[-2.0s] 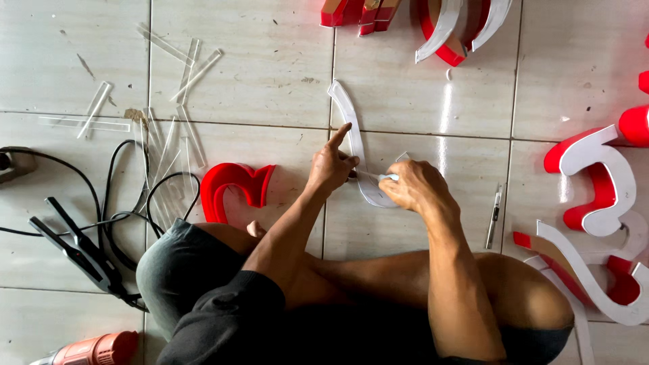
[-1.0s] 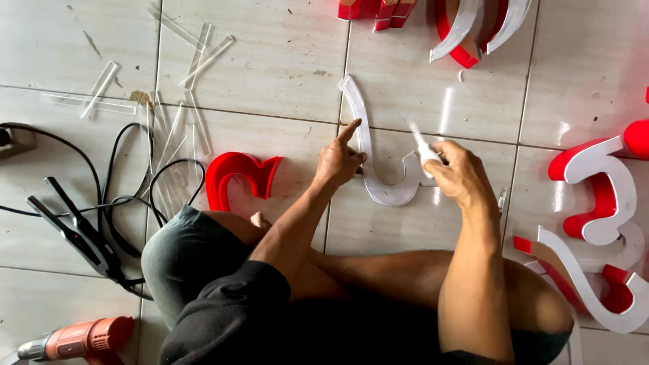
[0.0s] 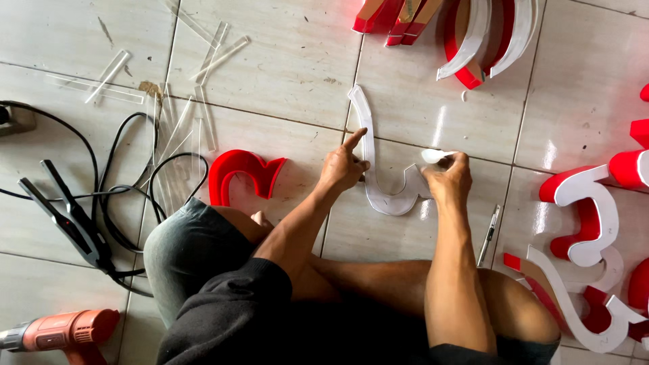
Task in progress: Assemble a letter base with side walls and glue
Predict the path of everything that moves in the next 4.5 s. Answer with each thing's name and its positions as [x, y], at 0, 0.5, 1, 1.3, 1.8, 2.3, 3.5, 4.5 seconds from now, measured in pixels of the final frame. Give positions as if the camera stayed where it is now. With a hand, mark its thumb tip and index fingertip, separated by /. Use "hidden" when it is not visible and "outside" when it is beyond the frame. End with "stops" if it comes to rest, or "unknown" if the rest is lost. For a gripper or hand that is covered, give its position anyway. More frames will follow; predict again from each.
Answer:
right hand: [426, 167]/[446, 153] [378, 181]/[378, 156] [371, 184]/[365, 153] [371, 183]/[364, 153] [371, 184]/[364, 154] [370, 183]/[364, 153] [372, 193]/[366, 153] [370, 194]/[370, 148]

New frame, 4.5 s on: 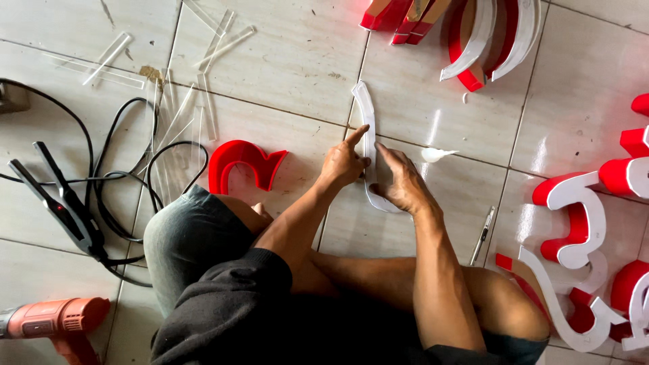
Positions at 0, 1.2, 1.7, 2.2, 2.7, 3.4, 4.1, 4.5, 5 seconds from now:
white curved letter base: [369, 150] [345, 177] [358, 176] [349, 182] [342, 184] [346, 179] [351, 175] stops
clear acrylic strip: [207, 106] [207, 106] [207, 106] [207, 106] [207, 106] [207, 106] [205, 99] [220, 137] [220, 137]
long thin clear acrylic strip: hidden [150, 126] [150, 126] [150, 126] [139, 123] [164, 109] [174, 111] stops
left hand: [368, 162]/[368, 127] [173, 185]/[140, 152] [82, 173]/[75, 161] [158, 213]/[135, 196] [154, 151]/[154, 149] [164, 156]/[157, 136] [192, 119]/[192, 118] [138, 155]/[115, 136] [129, 172]/[109, 145]
right hand: [372, 191]/[373, 145] [346, 213]/[368, 157] [384, 227]/[407, 180] [377, 227]/[392, 189] [370, 229]/[378, 195] [374, 223]/[381, 191] [373, 224]/[378, 197] [380, 220]/[384, 192] [378, 222]/[383, 194]

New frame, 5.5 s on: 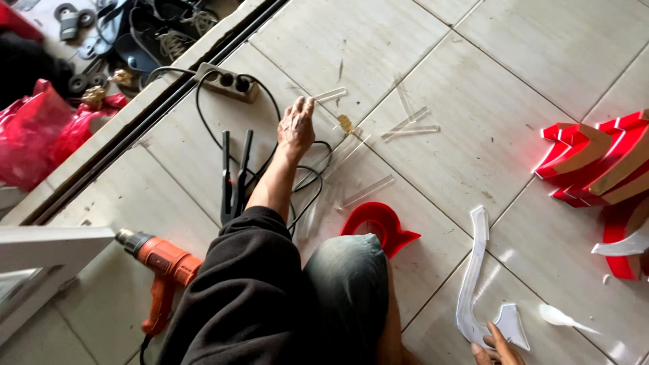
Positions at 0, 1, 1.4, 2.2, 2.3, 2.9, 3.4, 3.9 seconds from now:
white curved letter base: [469, 284] [516, 306] [516, 306] [516, 306] [516, 306] [516, 306] [502, 309] [480, 282]
short clear acrylic strip: [327, 96] [501, 321] [467, 315] [464, 314] [465, 312] [460, 290] [540, 335] [589, 352]
left hand: [295, 126]/[311, 98] [486, 328]/[492, 326] [459, 316]/[449, 318] [457, 316]/[444, 315] [458, 313]/[445, 313] [452, 292]/[445, 289] [469, 253]/[475, 246] [447, 302]/[472, 303]
right hand: [478, 348]/[491, 322] [515, 340]/[518, 328] [479, 329]/[479, 339] [478, 330]/[475, 341] [478, 327]/[475, 339] [468, 309]/[467, 317] [550, 341]/[546, 329] [621, 362]/[620, 355]

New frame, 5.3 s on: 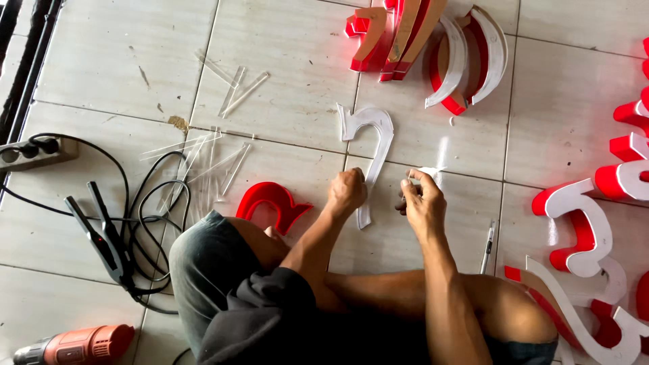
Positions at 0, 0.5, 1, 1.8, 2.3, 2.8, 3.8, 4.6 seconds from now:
short clear acrylic strip: [410, 182] [391, 170] [384, 177] [381, 177] [383, 175] [387, 167] [378, 171] [381, 166]
left hand: [359, 184]/[360, 182] [389, 170]/[388, 170] [385, 169]/[377, 168] [378, 173]/[377, 171] [378, 171]/[378, 171] [384, 165]/[384, 165] [373, 172]/[378, 168] [379, 163]/[379, 163]
right hand: [408, 178]/[408, 173] [392, 183]/[393, 177] [384, 185]/[387, 189] [377, 186]/[384, 191] [382, 187]/[386, 190] [390, 173]/[391, 165] [379, 176]/[383, 171] [376, 175]/[378, 171]

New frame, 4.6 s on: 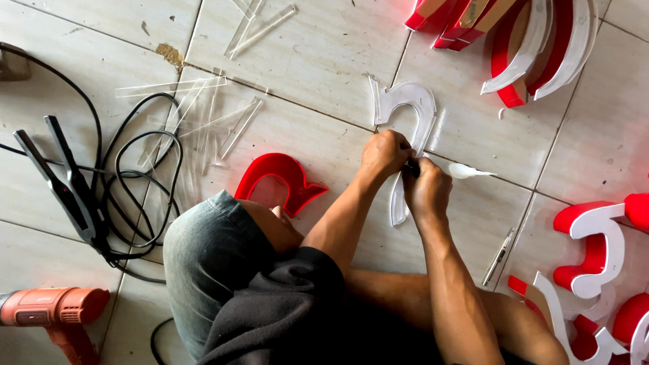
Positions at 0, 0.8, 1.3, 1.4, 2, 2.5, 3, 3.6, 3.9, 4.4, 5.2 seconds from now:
white curved letter base: [421, 137] [422, 138] [422, 137] [422, 138] [422, 138] [422, 139] [423, 143] [426, 147] stops
small white glue bottle: [462, 171] [462, 171] [462, 171] [462, 171] [462, 171] [462, 171] [465, 174] [423, 194] [418, 192] [415, 195] [473, 182]
short clear acrylic strip: [414, 157] [410, 167] [410, 166] [410, 167] [409, 167] [408, 169] [411, 155] [415, 156] stops
right hand: [406, 167]/[409, 162] [410, 185]/[414, 171] [407, 183]/[413, 171] [407, 183]/[413, 172] [408, 182]/[414, 173] [408, 183]/[414, 173] [458, 178]/[489, 164] [419, 203]/[425, 194] [419, 198]/[418, 196] [420, 200]/[417, 201] [463, 188]/[472, 180]

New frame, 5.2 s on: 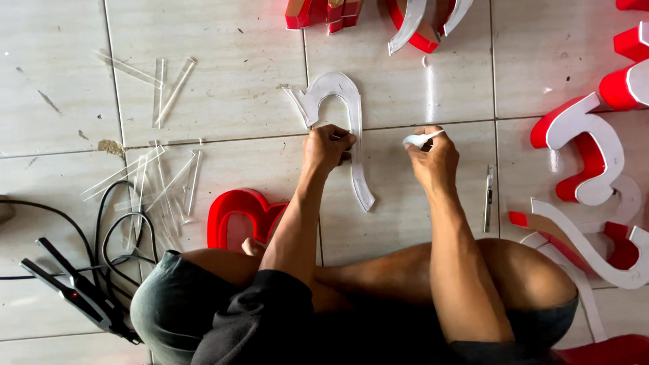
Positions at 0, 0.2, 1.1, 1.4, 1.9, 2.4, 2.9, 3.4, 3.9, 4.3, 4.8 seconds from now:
white curved letter base: [356, 128] [355, 128] [355, 127] [355, 127] [355, 128] [355, 127] [355, 128] [353, 128] [354, 128] [354, 127] [298, 204]
small white glue bottle: [418, 140] [412, 140] [410, 143] [410, 144] [409, 143] [410, 142] [410, 143] [409, 143] [410, 143] [410, 144] [404, 145]
left hand: [354, 138]/[349, 135] [353, 139]/[349, 135] [352, 141]/[348, 137] [351, 142]/[347, 138] [352, 141]/[348, 139] [351, 142]/[348, 139] [350, 143]/[347, 140] [353, 142]/[346, 139] [353, 149]/[345, 142] [355, 148]/[344, 143] [224, 97]/[232, 91]
right hand: [407, 150]/[413, 140] [404, 147]/[411, 136] [399, 150]/[412, 134] [399, 152]/[413, 133] [399, 151]/[415, 129] [398, 151]/[415, 129] [399, 151]/[416, 129] [399, 151]/[416, 129] [399, 151]/[416, 129] [399, 153]/[416, 130] [401, 190]/[407, 180]

